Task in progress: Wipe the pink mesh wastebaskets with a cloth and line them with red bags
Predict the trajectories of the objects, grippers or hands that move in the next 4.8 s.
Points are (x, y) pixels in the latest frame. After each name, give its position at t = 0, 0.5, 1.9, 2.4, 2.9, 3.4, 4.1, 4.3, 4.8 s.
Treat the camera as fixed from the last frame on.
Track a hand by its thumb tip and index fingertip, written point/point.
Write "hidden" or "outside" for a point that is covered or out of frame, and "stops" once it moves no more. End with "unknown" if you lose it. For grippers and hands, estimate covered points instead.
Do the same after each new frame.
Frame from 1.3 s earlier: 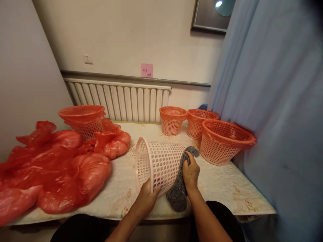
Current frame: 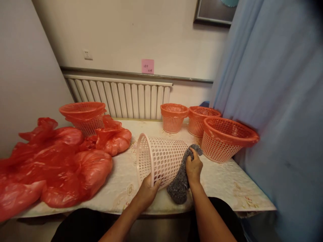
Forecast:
pink mesh wastebasket: (161, 160) (163, 159) (163, 162) (162, 164) (160, 163) (161, 164) (159, 163) (162, 163) (164, 168)
dark gray cleaning cloth: (183, 176) (160, 173) (161, 175) (186, 178) (176, 175) (167, 178) (178, 177) (168, 176) (174, 181)
left hand: (161, 180)/(164, 173) (161, 180)/(165, 174) (162, 184)/(168, 175) (161, 191)/(167, 181) (161, 182)/(167, 172) (162, 188)/(168, 176) (160, 176)/(164, 167) (161, 181)/(166, 167) (167, 198)/(172, 184)
right hand: (190, 156)/(190, 148) (162, 176)/(153, 164) (164, 175)/(156, 164) (192, 156)/(192, 149) (177, 163)/(174, 153) (169, 168)/(165, 157) (182, 160)/(181, 151) (170, 169)/(165, 159) (178, 162)/(175, 152)

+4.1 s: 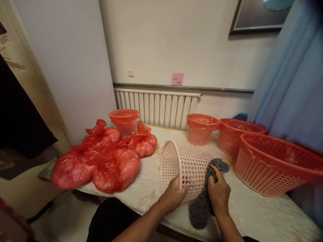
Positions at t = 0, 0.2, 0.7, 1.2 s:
pink mesh wastebasket: (187, 172) (190, 173) (192, 179) (187, 173)
dark gray cleaning cloth: (206, 194) (196, 189) (203, 197) (205, 196)
left hand: (187, 186)/(192, 178) (189, 192)/(194, 178) (195, 212)/(201, 199) (191, 190)/(196, 179)
right hand: (212, 176)/(210, 165) (198, 182)/(193, 169) (207, 176)/(204, 165) (213, 176)/(210, 165)

